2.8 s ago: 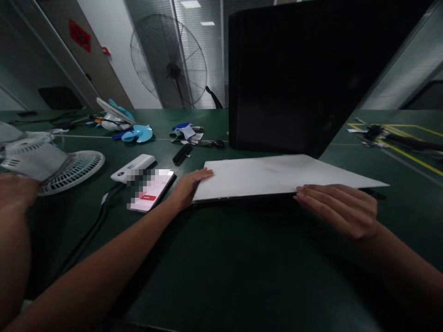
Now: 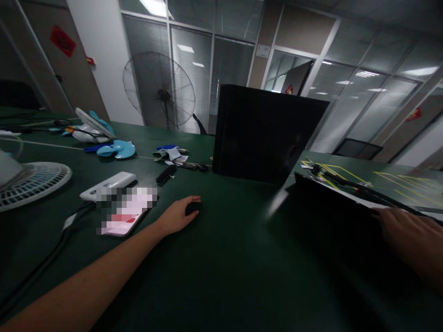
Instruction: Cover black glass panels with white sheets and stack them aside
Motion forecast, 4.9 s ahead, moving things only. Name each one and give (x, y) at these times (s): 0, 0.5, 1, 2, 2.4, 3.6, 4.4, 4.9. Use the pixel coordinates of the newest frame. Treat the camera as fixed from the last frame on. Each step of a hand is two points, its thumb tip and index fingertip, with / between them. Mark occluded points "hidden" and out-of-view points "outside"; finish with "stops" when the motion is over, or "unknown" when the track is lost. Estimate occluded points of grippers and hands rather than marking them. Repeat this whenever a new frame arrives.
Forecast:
black glass panel: hidden hidden (255, 248) (237, 216) (237, 217) (258, 242) hidden hidden
grayish translucent sheet: hidden hidden (335, 228) (322, 221) (338, 228) (244, 212) (243, 217) (243, 217)
translucent white sheet: hidden hidden (330, 203) (330, 203) (330, 203) (330, 203) (362, 219) (362, 222)
left hand: (201, 214)/(204, 201) (198, 217)/(203, 203) (174, 186)/(194, 195) (198, 211)/(194, 202) (199, 213)/(194, 201) (195, 207)/(196, 202) (197, 211)/(196, 200) (199, 214)/(195, 199)

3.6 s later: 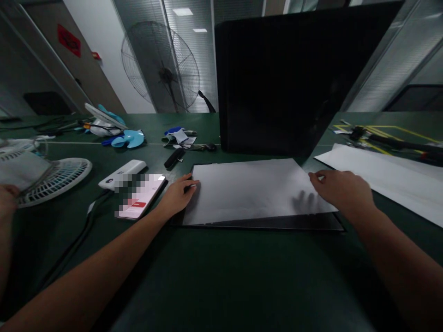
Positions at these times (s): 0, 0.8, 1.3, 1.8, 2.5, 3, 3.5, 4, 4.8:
translucent white sheet: (388, 175) (429, 192) (433, 197) (282, 198) (251, 193) (251, 195) (251, 195) (251, 195) hidden
translucent white sheet: hidden hidden hidden (397, 180) (397, 180) (422, 191) (428, 210) (325, 197) (254, 196)
opaque white sheet: hidden hidden hidden hidden hidden hidden hidden (394, 180) (379, 175)
left hand: (197, 188)/(199, 183) (200, 192)/(200, 181) (202, 195)/(198, 180) (201, 188)/(198, 179) (198, 189)/(198, 179) (201, 192)/(198, 181) (201, 192)/(200, 182) (200, 190)/(199, 182) (190, 194)/(199, 181)

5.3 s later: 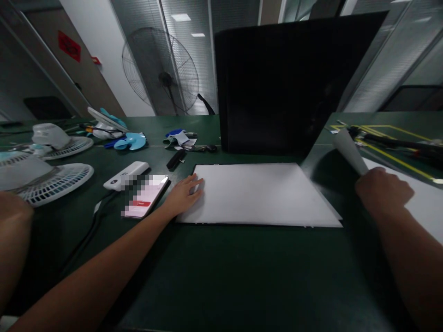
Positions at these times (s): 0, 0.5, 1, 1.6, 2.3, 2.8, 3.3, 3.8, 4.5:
opaque white sheet: (401, 189) (290, 192) (274, 190) (257, 193) (255, 193) (254, 190) (255, 190) (255, 190) (259, 179)
left hand: (201, 191)/(203, 180) (196, 179)/(199, 177) (196, 196)/(200, 178) (203, 193)/(200, 178) (204, 195)/(203, 181) (203, 195)/(203, 181) (203, 195)/(203, 180) (204, 193)/(200, 180) (195, 187)/(201, 180)
right hand: (369, 179)/(375, 179) (259, 206)/(255, 202) (278, 187)/(279, 178) (292, 182)/(303, 175) (292, 185)/(299, 176) (256, 236)/(243, 202) (255, 229)/(244, 204) (262, 224)/(256, 219) (283, 205)/(278, 199)

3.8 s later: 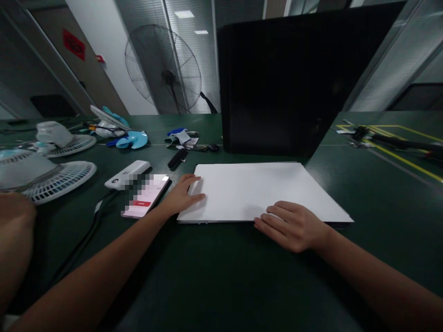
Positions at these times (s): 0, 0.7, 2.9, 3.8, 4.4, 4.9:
black glass panel: hidden (254, 203) hidden (259, 208) (253, 245) (253, 245)
opaque white sheet: (256, 192) (261, 181) (397, 180) (405, 182) (411, 187) (377, 176)
left hand: (204, 194)/(200, 180) (195, 188)/(201, 180) (201, 182)/(201, 174) (207, 194)/(211, 187) (201, 192)/(205, 186) (199, 190)/(204, 185)
right hand: (263, 227)/(257, 222) (285, 207)/(281, 202) unknown

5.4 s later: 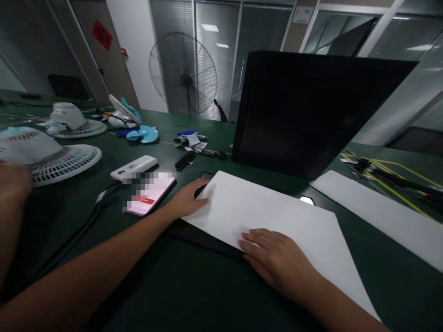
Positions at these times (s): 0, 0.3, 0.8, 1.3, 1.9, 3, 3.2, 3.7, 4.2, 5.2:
translucent white sheet: hidden hidden hidden hidden (412, 222) (432, 242) (438, 250) (274, 218) (265, 222) (257, 221)
translucent white sheet: (381, 210) (381, 210) (381, 210) (429, 241) (328, 232) (258, 221) (258, 221) hidden hidden hidden
opaque white sheet: (273, 226) (260, 223) (257, 221) (258, 220) (258, 220) hidden hidden hidden hidden hidden
left hand: (207, 200)/(208, 182) (200, 200)/(211, 188) (206, 198)/(211, 189) (208, 200)/(214, 189) (210, 188)/(211, 187) (213, 200)/(212, 189) (210, 199)/(212, 189) (210, 190)/(209, 184) (205, 194)/(210, 185) (209, 199)/(214, 191)
right hand: (250, 258)/(237, 245) (252, 268)/(235, 251) (308, 209)/(307, 193) (361, 214)/(361, 215) (275, 234)/(270, 229) (374, 220)/(370, 218) (353, 217)/(356, 218) (259, 253)/(250, 238) (255, 272)/(239, 237) (354, 216)/(368, 217)

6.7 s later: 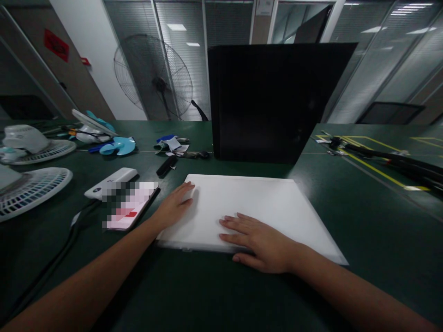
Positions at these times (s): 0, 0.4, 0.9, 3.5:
grayish translucent sheet: (246, 214) (244, 212) (238, 212) (387, 194)
left hand: (190, 200)/(194, 187) (189, 199)/(196, 190) (189, 200)/(195, 189) (199, 205)/(203, 188)
right hand: (237, 264)/(219, 239) (235, 262)/(222, 229) (235, 254)/(231, 247) (405, 223)/(400, 213)

